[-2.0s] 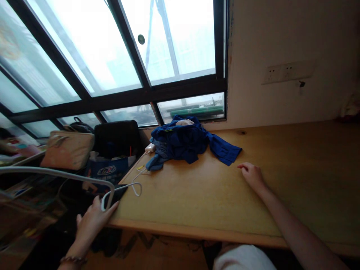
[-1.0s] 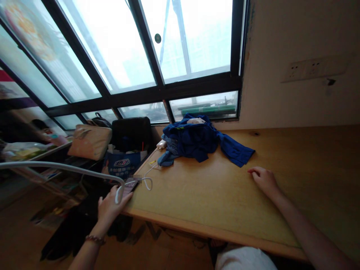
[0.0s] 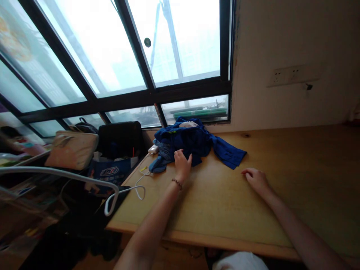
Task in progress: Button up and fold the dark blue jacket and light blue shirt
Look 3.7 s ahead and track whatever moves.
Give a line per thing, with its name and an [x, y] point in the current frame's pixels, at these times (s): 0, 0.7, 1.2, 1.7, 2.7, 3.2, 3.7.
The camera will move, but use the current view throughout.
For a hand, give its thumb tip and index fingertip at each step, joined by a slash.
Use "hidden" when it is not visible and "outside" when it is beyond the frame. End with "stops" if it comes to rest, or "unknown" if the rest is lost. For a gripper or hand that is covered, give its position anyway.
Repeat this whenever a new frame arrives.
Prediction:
dark blue jacket with yellow stripes: [191, 143] [191, 142] [192, 142] [204, 151] [239, 176] [253, 183] [232, 202]
left hand: [191, 155]/[184, 150] [189, 159]/[190, 156] [193, 155]/[194, 153] unknown

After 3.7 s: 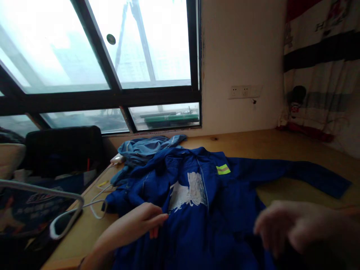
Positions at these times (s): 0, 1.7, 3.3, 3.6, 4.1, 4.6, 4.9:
dark blue jacket with yellow stripes: [197, 201] [204, 195] [204, 210] [202, 211] [205, 200] stops
left hand: [167, 214]/[161, 230] [187, 169]/[181, 162] unknown

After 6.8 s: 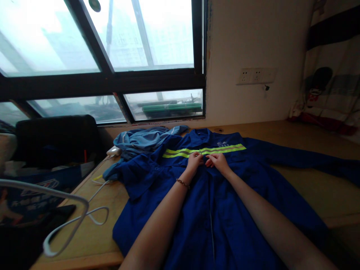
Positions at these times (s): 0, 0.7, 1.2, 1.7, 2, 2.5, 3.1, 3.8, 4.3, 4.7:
left hand: [204, 156]/[202, 157] [204, 156]/[199, 152] [203, 154]/[203, 150] [204, 156]/[203, 147] [204, 171]/[204, 166] [203, 167]/[202, 166] [207, 168]/[205, 167] [204, 169]/[200, 166] stops
right hand: [208, 156]/[205, 158] [210, 158]/[205, 153] [206, 166]/[208, 163] [213, 170]/[210, 169] [213, 170]/[210, 169] [212, 167]/[208, 164] [210, 168]/[208, 168] [207, 171]/[207, 164] [207, 172]/[204, 165] [211, 168]/[209, 162]

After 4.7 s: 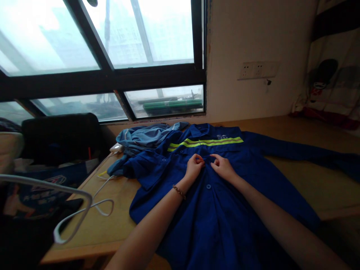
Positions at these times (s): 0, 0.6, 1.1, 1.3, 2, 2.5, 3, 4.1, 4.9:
dark blue jacket with yellow stripes: [213, 184] [217, 176] [217, 175] [216, 176] stops
left hand: [206, 163]/[202, 160] [207, 152]/[207, 147] [206, 167]/[206, 165] [206, 168]/[205, 167] [212, 163]/[209, 164] [214, 163]/[211, 164] [216, 165]/[215, 167] [215, 167]/[212, 167] [211, 167]/[211, 164]
right hand: [212, 163]/[210, 157] [212, 170]/[217, 166] [220, 168]/[221, 164] [224, 170]/[221, 168] [227, 163]/[219, 161] [223, 163]/[217, 162] [216, 168]/[217, 167] [217, 167]/[218, 162] [216, 169]/[215, 165]

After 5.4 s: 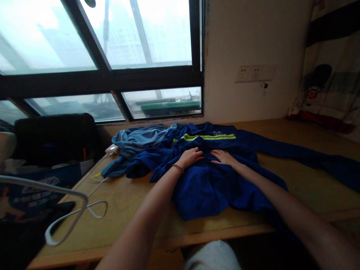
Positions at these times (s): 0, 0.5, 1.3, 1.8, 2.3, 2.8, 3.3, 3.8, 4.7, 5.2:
dark blue jacket with yellow stripes: [211, 167] [213, 168] [209, 170] [209, 170] [209, 170] [210, 170] [209, 170] [210, 170] [214, 174] [214, 173]
left hand: [203, 158]/[202, 155] [208, 176]/[207, 173] [208, 181]/[204, 177] [207, 178]/[203, 176] [208, 175]/[206, 178] [205, 178]/[202, 175] [202, 179]/[200, 174] [201, 182]/[199, 175] [207, 179]/[206, 175] [205, 175]/[204, 171]
right hand: [212, 162]/[210, 153] [221, 175]/[222, 173] [213, 177]/[210, 178] [213, 175]/[211, 177] [208, 180]/[209, 179] [206, 182]/[207, 175] [206, 185]/[203, 176] [205, 183]/[202, 174] [201, 215]/[199, 209] [235, 179]/[229, 181]

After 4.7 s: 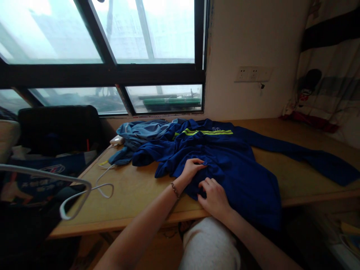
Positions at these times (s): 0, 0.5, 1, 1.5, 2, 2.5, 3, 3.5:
dark blue jacket with yellow stripes: [213, 162] [214, 160] [214, 162] [211, 168] stops
left hand: [207, 166]/[205, 164] [206, 161]/[204, 158] [201, 198]/[206, 187] [190, 220]/[193, 224] [194, 207]/[191, 211] [204, 204]/[200, 201] [202, 203]/[201, 200] [205, 197]/[206, 196]
right hand: [201, 194]/[200, 189] [231, 164]/[226, 167] [242, 159]/[240, 155] [218, 201]/[221, 204] [214, 200]/[213, 201] [215, 199]/[214, 207] [213, 199]/[215, 215] [207, 199]/[207, 200]

